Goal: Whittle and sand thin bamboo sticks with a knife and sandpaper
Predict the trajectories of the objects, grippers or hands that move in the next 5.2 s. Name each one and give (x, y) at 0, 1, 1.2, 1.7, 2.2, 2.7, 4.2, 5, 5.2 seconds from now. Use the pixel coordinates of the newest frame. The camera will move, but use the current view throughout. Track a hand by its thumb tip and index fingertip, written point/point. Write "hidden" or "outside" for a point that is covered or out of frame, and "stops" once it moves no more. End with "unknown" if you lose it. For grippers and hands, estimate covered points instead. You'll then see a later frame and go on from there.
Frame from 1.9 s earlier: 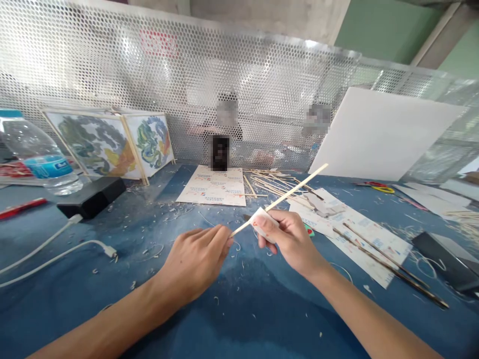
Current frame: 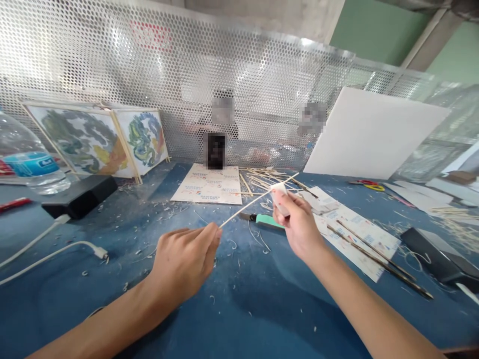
thin bamboo stick: (257, 200) (260, 197) (269, 196) (261, 200) (258, 205) (256, 212) (261, 218) (258, 218) (252, 211)
small folded piece of white sandpaper: (280, 195) (267, 206) (245, 235) (285, 196) (245, 232) (271, 202) (286, 190) (276, 198) (251, 224)
left hand: (216, 234)/(209, 251) (228, 228)/(222, 256) (231, 235)/(224, 262) (228, 231)/(220, 262) (237, 237)/(224, 270) (235, 248)/(218, 272) (239, 253)/(219, 280) (240, 252)/(218, 279) (236, 245)/(218, 272)
right hand: (273, 193)/(270, 203) (262, 204)/(258, 218) (245, 228)/(248, 248) (282, 188)/(278, 196) (240, 224)/(245, 247) (266, 195)/(268, 211) (280, 186)/(279, 197) (271, 192)/(271, 205) (247, 213)/(250, 234)

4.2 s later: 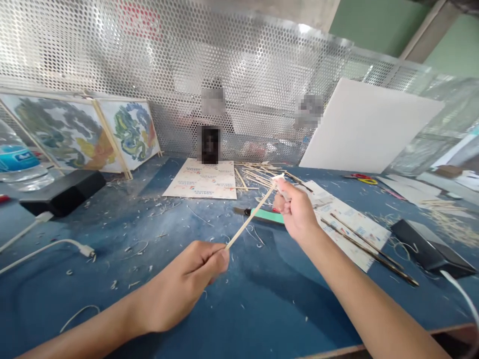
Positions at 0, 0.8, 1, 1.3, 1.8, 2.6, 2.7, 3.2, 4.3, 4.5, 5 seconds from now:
thin bamboo stick: (253, 213) (250, 213) (245, 206) (248, 203) (246, 211) (245, 203) stops
small folded piece of white sandpaper: (280, 184) (269, 193) (243, 219) (233, 235) (255, 206) (238, 225) (239, 228) (255, 204) (237, 232) (254, 208) (237, 229)
left hand: (230, 249)/(210, 277) (231, 248)/(209, 276) (227, 242)/(208, 269) (224, 239)/(205, 266) (229, 245)/(207, 270) (228, 239)/(206, 263) (227, 238)/(206, 263) (230, 242)/(207, 266) (230, 240)/(207, 264) (231, 245)/(208, 270) (229, 242)/(208, 266)
right hand: (274, 181)/(273, 192) (265, 186)/(264, 200) (238, 209)/(242, 230) (227, 225)/(240, 249) (250, 199)/(256, 216) (230, 218)/(236, 238) (232, 216)/(238, 234) (251, 197)/(255, 212) (227, 226)/(237, 245) (250, 200)/(247, 211) (229, 223)/(240, 245)

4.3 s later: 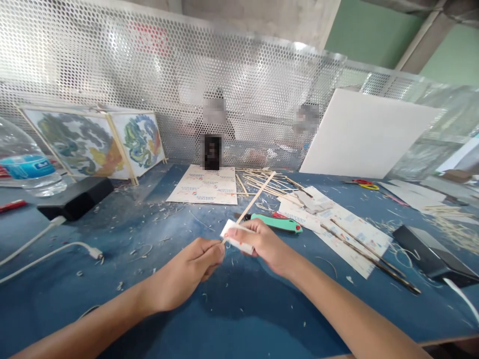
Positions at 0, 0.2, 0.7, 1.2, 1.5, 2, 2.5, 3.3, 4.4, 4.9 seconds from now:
thin bamboo stick: (247, 209) (248, 211) (247, 208) (253, 217) (245, 206) (250, 208) (262, 224) (248, 259) (189, 296) (217, 252)
small folded piece of white sandpaper: (237, 235) (253, 212) (237, 233) (280, 189) (232, 235) (252, 211) (306, 188) (241, 232) (250, 220) (251, 213)
left hand: (230, 243)/(208, 265) (231, 248)/(209, 271) (229, 244)/(209, 268) (233, 250)/(211, 274) (226, 238)/(206, 260) (230, 245)/(208, 269) (229, 257)/(212, 280) (202, 209)/(203, 194) (230, 241)/(239, 259) (230, 237)/(232, 256)
right hand: (227, 229)/(237, 248) (250, 204)/(247, 215) (229, 227)/(239, 248) (275, 184)/(281, 200) (226, 224)/(236, 243) (249, 206)/(254, 222) (299, 175)/(299, 187) (243, 222)/(228, 250) (247, 209)/(250, 232) (246, 208)/(243, 222)

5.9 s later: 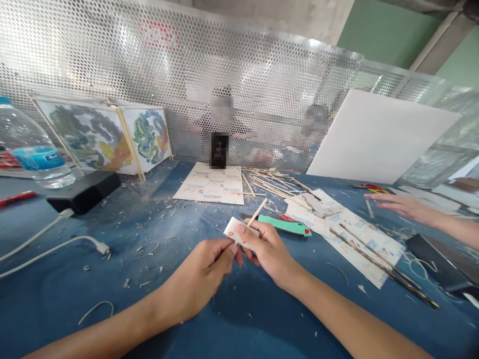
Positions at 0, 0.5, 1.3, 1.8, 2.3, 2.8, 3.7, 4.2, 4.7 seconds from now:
thin bamboo stick: (227, 251) (231, 240) (222, 256) (223, 259) (220, 257) (229, 267) (228, 260) (226, 260) (219, 276)
small folded piece of white sandpaper: (239, 233) (245, 217) (247, 214) (259, 204) (237, 229) (260, 205) (277, 201) (246, 227) (247, 230)
left hand: (240, 242)/(239, 265) (235, 238)/(234, 262) (236, 238)/(235, 263) (238, 240)/(238, 263) (235, 236)/(235, 260) (244, 247)/(243, 275) (243, 246)/(238, 272) (241, 242)/(237, 267) (241, 248)/(227, 273)
right hand: (238, 225)/(240, 245) (248, 212)/(248, 231) (251, 213)/(257, 233) (262, 205)/(267, 226) (241, 228)/(247, 256) (263, 203)/(273, 226) (280, 199)/(291, 225) (252, 222)/(266, 247) (250, 232)/(262, 255)

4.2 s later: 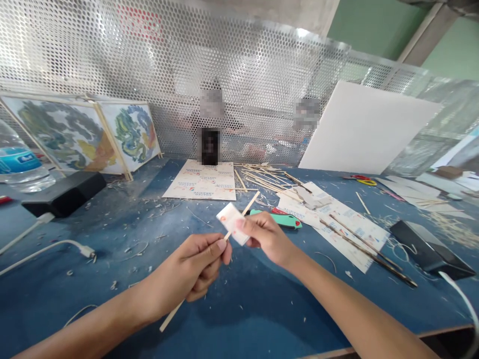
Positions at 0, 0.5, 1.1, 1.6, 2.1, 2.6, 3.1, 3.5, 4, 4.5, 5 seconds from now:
thin bamboo stick: (213, 256) (205, 273) (217, 247) (214, 251) (214, 249) (212, 251) (213, 257) (212, 252) stops
small folded piece of white sandpaper: (234, 223) (234, 226) (238, 208) (253, 195) (241, 206) (235, 216) (254, 196) (229, 226) (237, 210) (236, 213) (229, 224)
left hand: (228, 238)/(225, 263) (229, 244)/(214, 269) (227, 234)/(228, 255) (229, 237)/(227, 258) (228, 236)/(227, 256) (228, 235)/(226, 256) (231, 239)/(228, 260) (228, 233)/(226, 252) stops
right hand: (240, 218)/(254, 242) (237, 227)/(250, 250) (243, 207)/(241, 224) (256, 194)/(257, 213) (247, 203)/(249, 223) (235, 218)/(246, 238) (253, 195)/(255, 215) (233, 222)/(242, 245) (242, 207)/(248, 228) (243, 207)/(248, 230) (236, 216)/(242, 237)

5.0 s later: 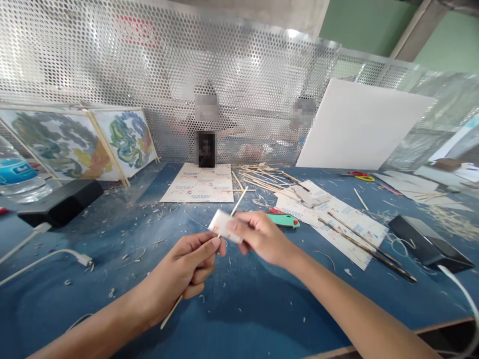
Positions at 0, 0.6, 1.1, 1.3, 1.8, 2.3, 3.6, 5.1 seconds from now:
thin bamboo stick: (208, 254) (208, 252) (208, 254) (207, 256) (219, 243) (247, 197) (246, 190) (210, 267)
small folded piece of white sandpaper: (225, 226) (236, 207) (248, 198) (230, 220) (232, 224) (258, 195) (248, 197) (238, 212)
left hand: (223, 235)/(222, 255) (223, 234)/(223, 256) (224, 235)/(224, 257) (224, 236)/(225, 256) (228, 240)/(231, 257) (204, 213)/(204, 221) (206, 218)/(208, 210) (190, 194)/(191, 197)
right hand: (232, 218)/(238, 239) (240, 207)/(242, 224) (248, 198)/(251, 217) (234, 215)/(240, 237) (228, 223)/(230, 236) (257, 191)/(257, 204) (245, 198)/(243, 204) (234, 222)/(238, 229)

